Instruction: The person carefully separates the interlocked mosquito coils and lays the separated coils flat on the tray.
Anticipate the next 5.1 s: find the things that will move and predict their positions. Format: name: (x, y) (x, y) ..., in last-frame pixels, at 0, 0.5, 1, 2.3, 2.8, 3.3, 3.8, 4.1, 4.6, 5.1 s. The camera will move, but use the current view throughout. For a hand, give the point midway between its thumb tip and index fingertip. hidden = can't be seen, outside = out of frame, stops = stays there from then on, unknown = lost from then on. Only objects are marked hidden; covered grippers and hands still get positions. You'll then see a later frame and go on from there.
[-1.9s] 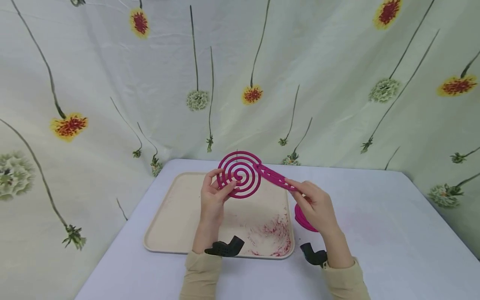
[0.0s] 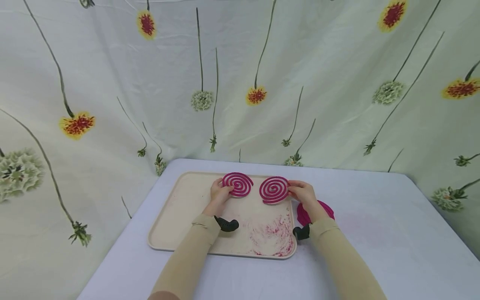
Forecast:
pink spiral mosquito coil: (315, 214) (315, 214) (315, 214) (315, 214) (316, 215) (315, 215) (316, 215) (318, 216) (316, 210) (299, 195)
pink spiral mosquito coil: (315, 214) (315, 214) (315, 214) (315, 214) (316, 215) (315, 215) (316, 215) (318, 216) (316, 210) (299, 195)
left hand: (219, 182) (215, 182) (218, 180) (294, 210) (296, 211) (299, 212) (299, 211) (297, 210) (289, 202) (276, 195)
right hand: (279, 184) (281, 184) (287, 182) (322, 198) (320, 200) (321, 201) (322, 203) (324, 205) (323, 200) (309, 188)

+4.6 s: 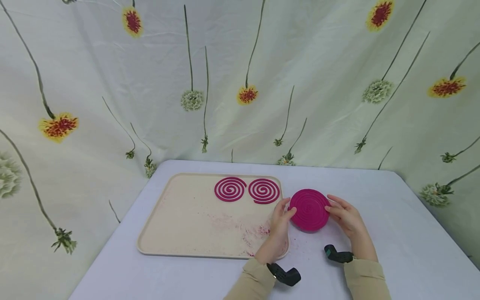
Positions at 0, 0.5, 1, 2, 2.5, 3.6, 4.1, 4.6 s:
pink spiral mosquito coil: (309, 210) (292, 195) (279, 190) (281, 189) (279, 186) (282, 190) stops
pink spiral mosquito coil: (309, 210) (292, 195) (279, 190) (281, 189) (279, 186) (282, 190) stops
left hand: (282, 202) (268, 196) (254, 190) (264, 185) (266, 185) (270, 187) stops
right hand: (315, 199) (302, 188) (284, 187) (283, 187) (274, 188) stops

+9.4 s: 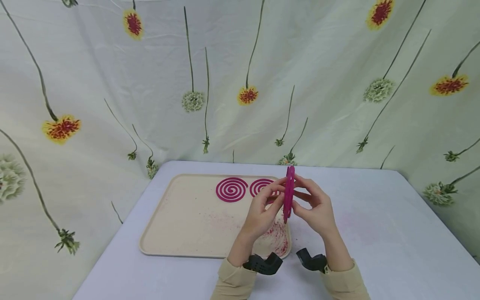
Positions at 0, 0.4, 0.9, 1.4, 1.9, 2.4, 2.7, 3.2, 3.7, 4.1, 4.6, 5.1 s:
pink spiral mosquito coil: (288, 193) (288, 194) (287, 195) (288, 197) (284, 195) (281, 195) (281, 196) (274, 196) (273, 189) (272, 213) (268, 196) (268, 177)
pink spiral mosquito coil: (290, 194) (292, 195) (290, 197) (292, 199) (294, 198) (295, 196) (297, 197) (300, 194) (300, 186) (300, 209) (295, 192) (299, 176)
left hand: (276, 194) (277, 194) (276, 195) (276, 192) (272, 189) (269, 187) (269, 188) (261, 184) (251, 180) (260, 203) (254, 187) (251, 176)
right hand: (283, 189) (283, 189) (280, 192) (280, 194) (284, 194) (283, 192) (286, 194) (290, 189) (296, 183) (293, 208) (290, 191) (290, 180)

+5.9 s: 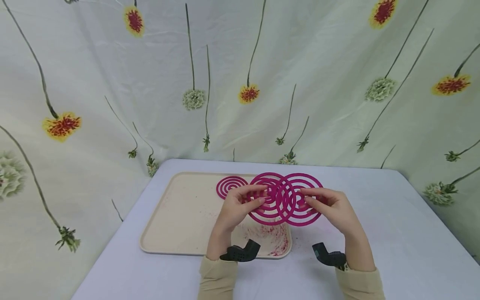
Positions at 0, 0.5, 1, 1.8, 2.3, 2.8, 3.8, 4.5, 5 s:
pink spiral mosquito coil: (270, 198) (269, 178) (265, 168) (272, 195) (273, 198) (272, 197) (269, 168) (267, 198) (268, 181)
pink spiral mosquito coil: (300, 199) (304, 179) (301, 171) (304, 193) (307, 197) (306, 195) (307, 171) (302, 208) (300, 188)
left hand: (255, 192) (256, 178) (262, 176) (255, 192) (255, 194) (254, 192) (250, 174) (257, 192) (257, 177)
right hand: (294, 195) (298, 179) (291, 179) (298, 191) (301, 195) (300, 194) (298, 178) (298, 200) (298, 182)

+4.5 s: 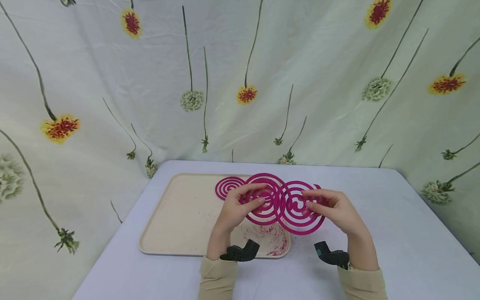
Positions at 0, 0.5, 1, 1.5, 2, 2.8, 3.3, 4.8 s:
pink spiral mosquito coil: (265, 198) (266, 181) (264, 172) (269, 189) (268, 169) (268, 185) (269, 192) (279, 202)
pink spiral mosquito coil: (300, 208) (298, 187) (295, 179) (299, 200) (300, 178) (303, 190) (302, 198) (309, 197)
left hand: (255, 192) (254, 177) (254, 174) (253, 189) (263, 180) (248, 181) (251, 185) (257, 189)
right hand: (296, 199) (295, 181) (293, 179) (295, 193) (298, 176) (303, 185) (303, 192) (300, 194)

